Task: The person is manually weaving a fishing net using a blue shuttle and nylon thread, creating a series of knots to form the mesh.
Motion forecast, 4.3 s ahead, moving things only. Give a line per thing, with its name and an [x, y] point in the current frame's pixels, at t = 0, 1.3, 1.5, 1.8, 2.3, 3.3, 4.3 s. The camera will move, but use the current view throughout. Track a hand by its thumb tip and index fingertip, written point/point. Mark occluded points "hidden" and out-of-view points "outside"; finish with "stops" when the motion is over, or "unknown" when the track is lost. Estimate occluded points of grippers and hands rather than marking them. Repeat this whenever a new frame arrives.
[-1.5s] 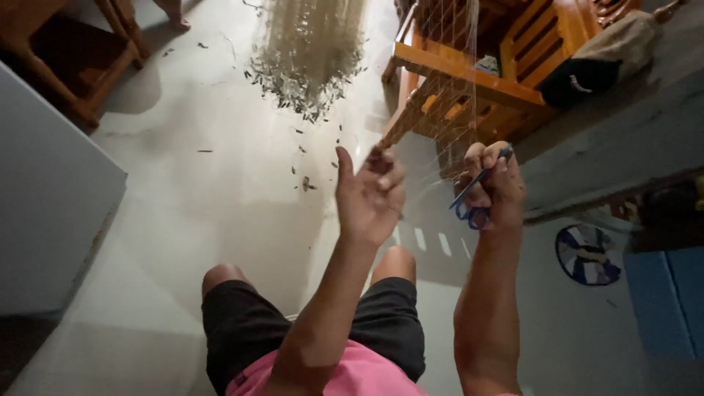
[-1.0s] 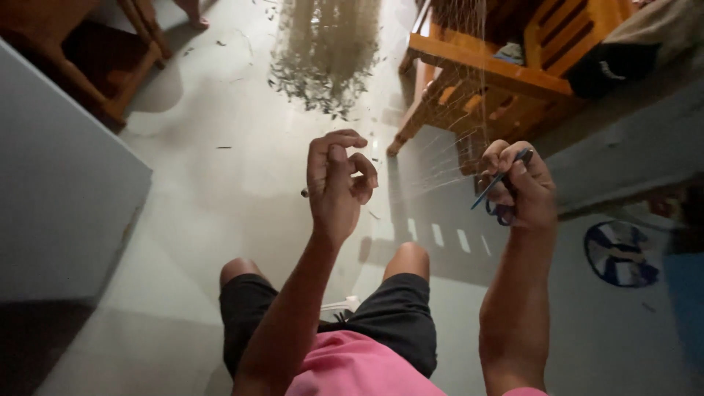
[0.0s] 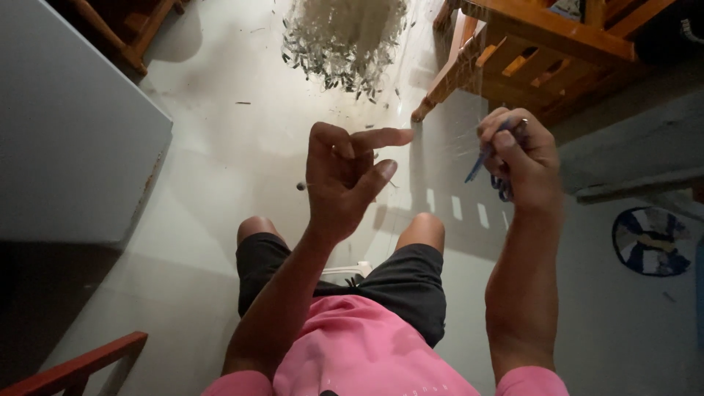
blue-handled scissors: [503, 184] hidden hidden [447, 150] [434, 231] hidden [409, 139]
blue netting shuttle: [487, 154] [484, 108] [422, 145] [399, 143] [425, 223] [438, 244] [438, 249]
weighted nylon fishing net: [344, 40] [323, 52] [327, 52] [323, 52] [318, 58] hidden [310, 47]
left hand: [390, 163]/[350, 157] [372, 140]/[331, 141] [370, 139]/[329, 139] [370, 137]/[333, 137] [339, 127]/[300, 130] [333, 113]/[292, 122] [365, 134]/[329, 135]
right hand: [503, 131]/[490, 139] [479, 116]/[479, 111] [420, 156]/[431, 158] [400, 153]/[405, 147] [424, 197]/[422, 200] [442, 231]/[442, 238] [388, 137]/[394, 124]

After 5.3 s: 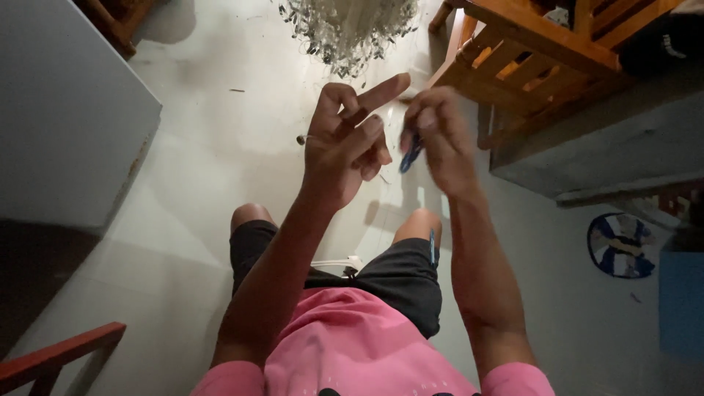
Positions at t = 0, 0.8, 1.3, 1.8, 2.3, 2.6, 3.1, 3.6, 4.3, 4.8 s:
blue-handled scissors: [411, 152] [459, 171] hidden hidden hidden hidden [434, 221] [459, 246] [460, 241] [452, 260]
weighted nylon fishing net: [348, 31] [332, 1] [340, 8] [381, 56] [409, 74] [398, 50] [379, 32] [381, 44] [396, 54] [393, 102]
left hand: [380, 117]/[354, 108] [341, 132]/[319, 111] [353, 129]/[326, 111] [336, 112]/[317, 108] [353, 120]/[327, 108] [347, 114]/[323, 102] [342, 97]/[314, 84] [347, 105]/[324, 94] [352, 116]/[332, 108] [326, 98]/[332, 95]
right hand: [427, 114]/[414, 113] [446, 124]/[444, 118] [470, 138]/[472, 134] [527, 139]/[515, 135] [449, 226]/[446, 230] [431, 233]/[438, 222] [436, 228]/[447, 217] [455, 248]/[460, 248] [454, 240]/[458, 243] [456, 235]/[457, 238]

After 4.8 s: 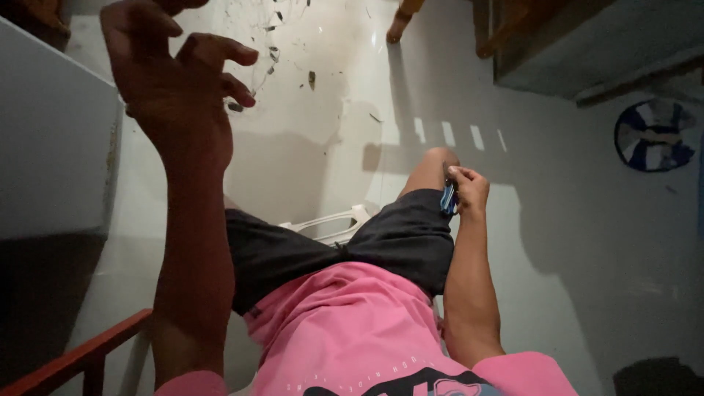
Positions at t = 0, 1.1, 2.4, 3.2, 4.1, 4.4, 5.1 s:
blue netting shuttle: [445, 198] [332, 123] [423, 100] [476, 97] [408, 96] [447, 103] [367, 107]
weighted nylon fishing net: [268, 22] outside outside outside outside outside outside
left hand: [158, 40]/[173, 32] [258, 95]/[201, 32] [267, 77]/[200, 56] [274, 67]/[209, 30] [273, 89]/[231, 65] [278, 93]/[240, 66] [271, 75]/[236, 50]
right hand: [449, 169]/[451, 171] [325, 131]/[301, 117] [382, 71]/[383, 70] [450, 73]/[452, 64] [374, 71]/[371, 74] [411, 71]/[415, 67] [344, 69]/[348, 13]

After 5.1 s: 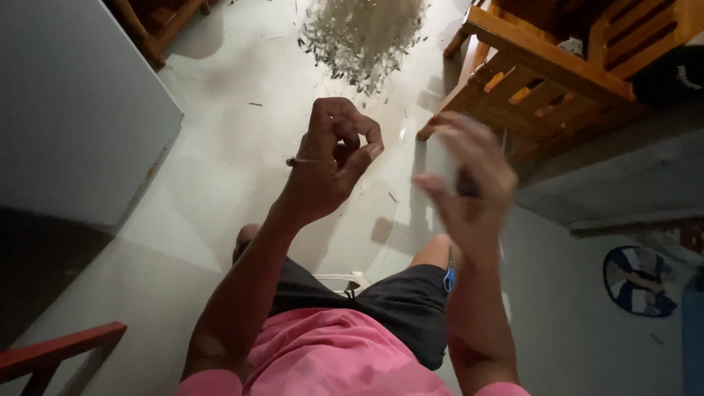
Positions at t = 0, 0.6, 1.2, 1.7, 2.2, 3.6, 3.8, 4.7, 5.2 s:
blue netting shuttle: [466, 184] [458, 136] [498, 117] [536, 170] [534, 179] [518, 174] [523, 173] [548, 198] [512, 190]
weighted nylon fishing net: [361, 40] [360, 11] outside [377, 12] [373, 28] outside outside outside [390, 4]
left hand: [372, 145]/[359, 124] [365, 128]/[341, 100] [353, 112]/[356, 106] [393, 126]/[371, 126] [403, 156]/[376, 142] [438, 101]/[448, 105] [419, 85]/[429, 87] [481, 129]/[484, 126] [445, 114]/[454, 102]
right hand: [434, 156]/[447, 124] [440, 102]/[433, 109] [476, 93]/[464, 97] [513, 142]/[513, 144] [516, 149]/[512, 154] [501, 146]/[497, 148] [506, 147]/[500, 151] [529, 171]/[526, 173] [495, 166]/[491, 168]

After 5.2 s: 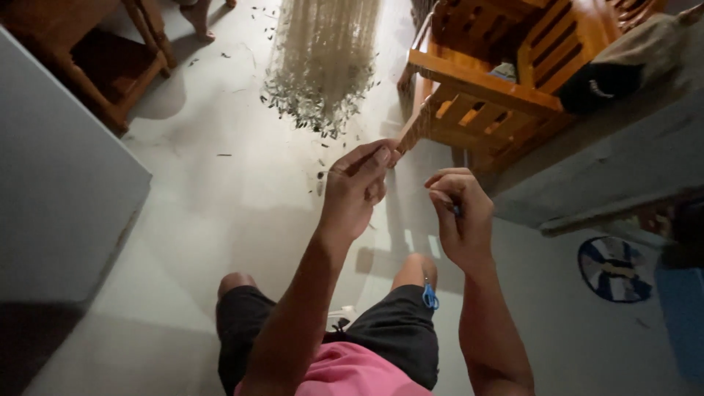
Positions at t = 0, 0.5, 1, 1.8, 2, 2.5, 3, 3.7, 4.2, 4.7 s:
blue netting shuttle: [456, 209] [432, 180] [413, 175] [384, 112] [382, 113] [364, 133] [378, 168] [440, 188] [348, 287] hidden
weighted nylon fishing net: [322, 66] [309, 70] [304, 74] [310, 57] [308, 59] [307, 60] [302, 65] [297, 75] [299, 66] [302, 52]
left hand: [387, 151]/[394, 139] [369, 155]/[376, 145] [381, 155]/[377, 139] [349, 129]/[355, 126] [349, 131]/[354, 128] [360, 137]/[362, 137] [363, 133]/[369, 130] [354, 132]/[362, 131] [328, 139]/[335, 141] [299, 132]/[307, 140]
right hand: [438, 190]/[435, 192] [413, 152]/[411, 156] [400, 148]/[399, 139] [368, 108]/[368, 104] [367, 109]/[369, 106] [354, 130]/[339, 114] [375, 157]/[407, 101] [413, 161]/[435, 121] [340, 259]/[313, 256] [337, 268]/[313, 211]

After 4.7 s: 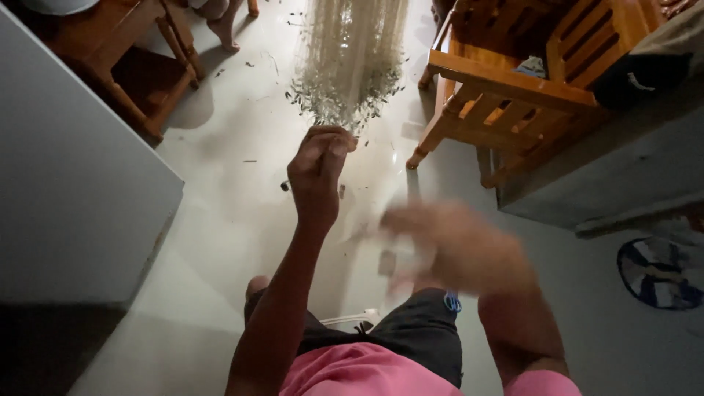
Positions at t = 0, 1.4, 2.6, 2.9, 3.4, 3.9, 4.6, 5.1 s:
blue netting shuttle: hidden [391, 255] [415, 158] [385, 144] [381, 153] [418, 173] [374, 192] [535, 166]
weighted nylon fishing net: [350, 64] [347, 82] [348, 88] stops
left hand: [346, 142]/[352, 150] [365, 149]/[381, 154] [324, 152]/[336, 168] [337, 163]/[338, 184] [372, 179]/[347, 184] [367, 223]/[343, 190] [365, 171]/[345, 189] [367, 174]/[333, 187]
right hand: [386, 278]/[362, 221] [369, 324]/[379, 338] [412, 157]/[407, 143] [380, 139]/[392, 142] [387, 209]/[366, 207] [398, 169]/[410, 168] [372, 190]/[380, 188] [543, 175]/[533, 161]

